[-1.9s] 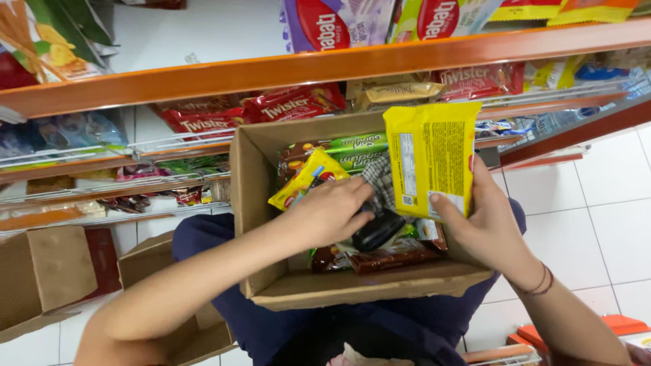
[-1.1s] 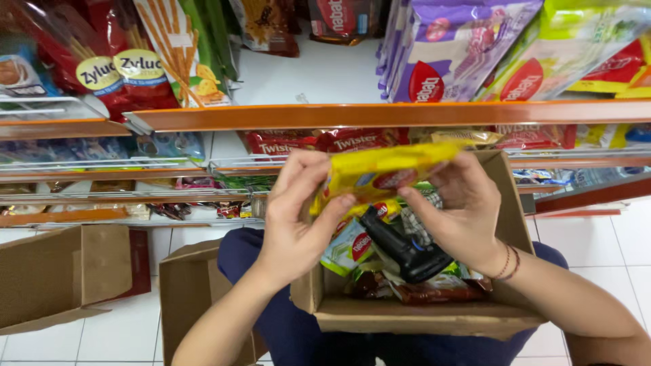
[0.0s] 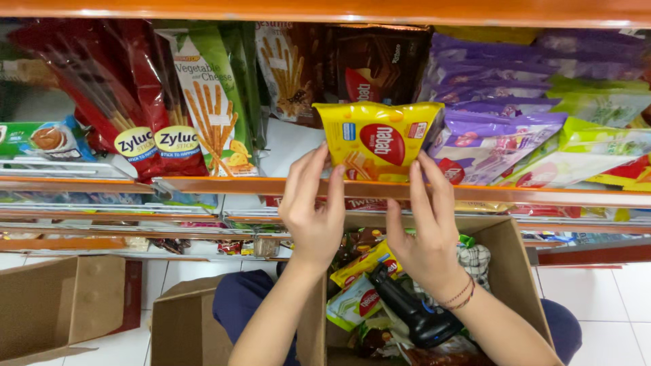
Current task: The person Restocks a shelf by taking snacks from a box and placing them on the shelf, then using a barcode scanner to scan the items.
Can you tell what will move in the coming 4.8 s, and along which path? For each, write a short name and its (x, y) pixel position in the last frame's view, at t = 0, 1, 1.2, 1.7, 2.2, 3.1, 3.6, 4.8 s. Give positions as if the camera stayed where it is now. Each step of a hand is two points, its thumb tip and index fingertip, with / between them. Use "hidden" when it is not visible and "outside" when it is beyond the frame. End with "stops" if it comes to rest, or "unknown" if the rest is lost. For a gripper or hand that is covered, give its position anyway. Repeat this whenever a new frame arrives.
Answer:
yellow Nabati wafer pack: (377, 140) (384, 134) (369, 99) stops
yellow Nabati wafer pack: (366, 264) (366, 264) (366, 264) (366, 264) (386, 267) (390, 251) (385, 157) (379, 134)
left hand: (337, 168)/(323, 147) (347, 185)/(344, 171) (350, 193)/(347, 181) (389, 262)/(381, 256) (375, 246)/(379, 239) (370, 266)/(364, 243) (343, 189)/(314, 168) (340, 168)/(325, 145)
right hand: (395, 200)/(414, 162) (372, 228)/(384, 179) (377, 232)/(383, 185) (419, 263)/(422, 249) (410, 271)/(412, 253) (422, 265)/(436, 239) (408, 178)/(428, 166) (385, 198)/(399, 161)

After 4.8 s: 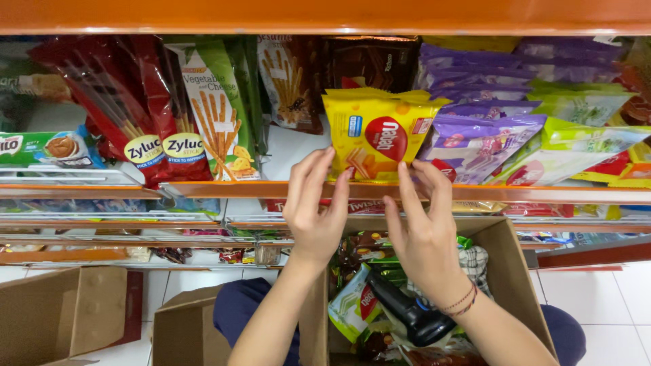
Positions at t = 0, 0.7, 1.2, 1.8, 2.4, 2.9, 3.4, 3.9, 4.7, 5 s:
green Nabati wafer pack: (355, 305) (355, 305) (355, 305) (355, 305) (346, 293) (455, 287) (507, 278) (500, 274) (491, 276) (493, 274)
black barcode scanner: (411, 310) (411, 310) (411, 310) (411, 310) (411, 310) (411, 310) (428, 319) (433, 314) (419, 302) (419, 302)
olive green cloth: hidden hidden hidden (401, 324) (401, 324) (401, 324) (401, 324) (401, 324) (389, 295) (389, 293)
left hand: (344, 172)/(329, 150) (348, 178)/(326, 150) (351, 190)/(330, 165) (350, 268)/(350, 268) (344, 276)/(338, 261) (427, 279)/(415, 250) (401, 290)/(399, 277) (382, 290)/(386, 282) (418, 324)/(412, 315) (413, 325)/(409, 322)
right hand: (388, 200)/(401, 164) (381, 206)/(396, 166) (384, 212)/(393, 175) (424, 271)/(423, 252) (424, 269)/(423, 253) (455, 278)/(430, 240) (524, 265)/(466, 225) (511, 265)/(460, 228) (498, 275)/(452, 229) (497, 274)/(452, 231)

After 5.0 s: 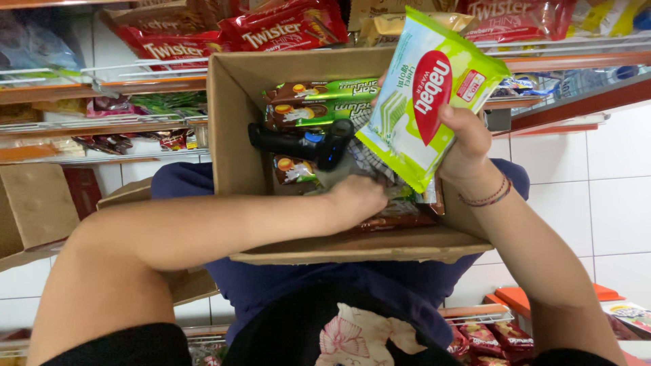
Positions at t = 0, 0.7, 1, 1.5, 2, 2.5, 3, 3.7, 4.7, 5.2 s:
green Nabati wafer pack: (428, 98) (477, 46) (494, 99) (456, 94) outside (448, 93) (488, 103) hidden (579, 140) (611, 139)
olive green cloth: (338, 173) outside outside outside (499, 93) (342, 2) (418, 23) (514, 69) (369, 209) (369, 209)
checkered cloth: (372, 153) hidden hidden hidden hidden hidden hidden hidden (414, 133) (431, 134)
left hand: (370, 206)/(366, 204) (373, 129)/outside (455, 125)/(484, 11) (407, 101)/outside (442, 218)/(509, 165) (296, 46)/(352, 29) (421, 143)/(444, 57) (451, 202)/(514, 145) (404, 188)/(434, 147) (420, 141)/(447, 115)
right hand: (446, 111)/(397, 68) (590, 53)/(449, 8) (543, 98)/(438, 17) (515, 102)/(407, 62) (634, 63)/(512, 15) (450, 92)/(432, 37) (480, 164)/(412, 83) (612, 82)/(507, 40) outside/(559, 83) outside/(596, 102)

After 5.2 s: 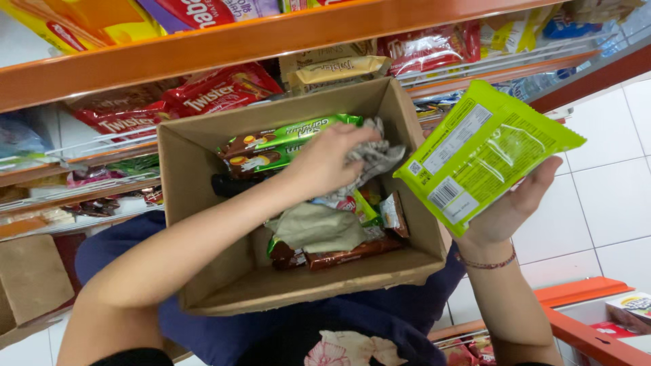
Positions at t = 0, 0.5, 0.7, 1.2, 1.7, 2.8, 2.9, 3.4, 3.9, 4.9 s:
green Nabati wafer pack: (485, 156) (458, 90) (430, 64) (398, 78) (281, 153) (440, 123) (418, 120) (342, 144) (324, 144) (292, 123)
black barcode scanner: (234, 185) (234, 185) (234, 185) (234, 185) (234, 185) (234, 185) (234, 185) (279, 189) (283, 191) (282, 233)
checkered cloth: (368, 158) (384, 132) (309, 146) (223, 148) (141, 130) (294, 193) (299, 180) (340, 200) stops
left hand: (357, 166)/(377, 138) (414, 204)/(422, 140) (368, 177)/(372, 139) (290, 180)/(276, 143) (296, 214)/(248, 122) (334, 225)/(334, 185) (331, 215)/(335, 161) (257, 206)/(259, 199) (271, 207)/(270, 181) (272, 264)/(257, 214)
right hand: (565, 158)/(492, 113) (447, 138)/(389, 99) (488, 73)/(375, 36) (498, 67)/(373, 13) (299, 158)/(295, 86) (539, 181)/(457, 68) (501, 178)/(431, 81) (431, 116)/(287, 112) (368, 111)/(272, 129) (324, 143)/(320, 108)

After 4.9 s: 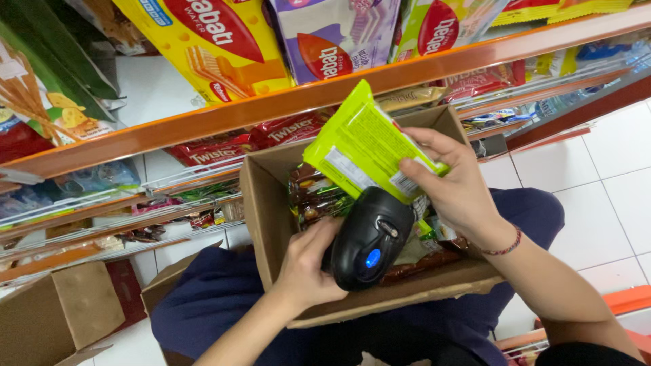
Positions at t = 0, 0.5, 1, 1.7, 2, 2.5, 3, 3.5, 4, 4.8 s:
green Nabati wafer pack: (371, 147) (365, 152) (370, 149) (358, 163) (351, 177) (296, 165) (302, 109) (492, 32) (487, 8) (489, 10)
black barcode scanner: (368, 239) (368, 245) (363, 238) (330, 222) (339, 234) stops
left hand: (356, 267)/(345, 224) (359, 271)/(350, 232) (343, 266)/(341, 228) (314, 221)/(316, 204) (325, 225)/(319, 190) (258, 212)/(249, 177) (235, 144)/(209, 111) (383, 68)/(364, 18) (429, 44)/(413, 10) (410, 40)/(403, 7)
right hand: (401, 163)/(395, 134) (408, 155)/(388, 136) (408, 159)/(393, 135) (386, 182)/(377, 152) (370, 206)/(367, 167) (323, 183)/(335, 107) (330, 112)/(345, 71) (495, 32)/outside (469, 53)/outside (462, 46)/outside

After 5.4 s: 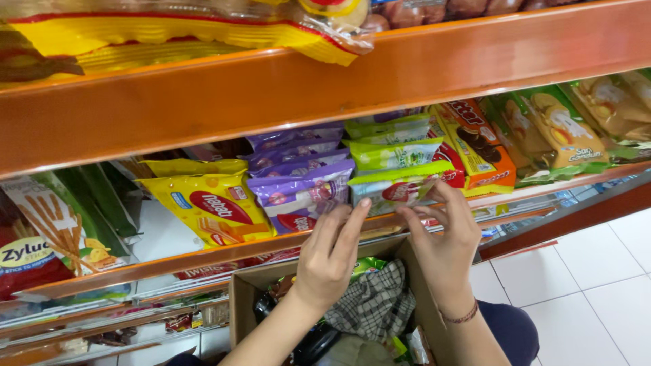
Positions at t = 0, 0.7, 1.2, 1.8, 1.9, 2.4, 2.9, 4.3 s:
brown and white snack pack: (419, 346) (419, 346) (419, 346) (419, 346) (419, 346) (409, 340) (358, 345) (90, 225)
left hand: (351, 228)/(362, 200) (352, 227)/(356, 195) (367, 247)/(370, 224) (391, 331)/(407, 318) (394, 330)/(415, 310) (400, 334)/(406, 324) (331, 327)/(343, 314) (98, 266)/(57, 256)
right hand: (403, 206)/(431, 181) (405, 206)/(431, 189) (409, 218)/(440, 213) (399, 286)/(404, 281) (399, 285)/(404, 281) (397, 286)/(401, 280) outside/(357, 312) (159, 232)/(160, 228)

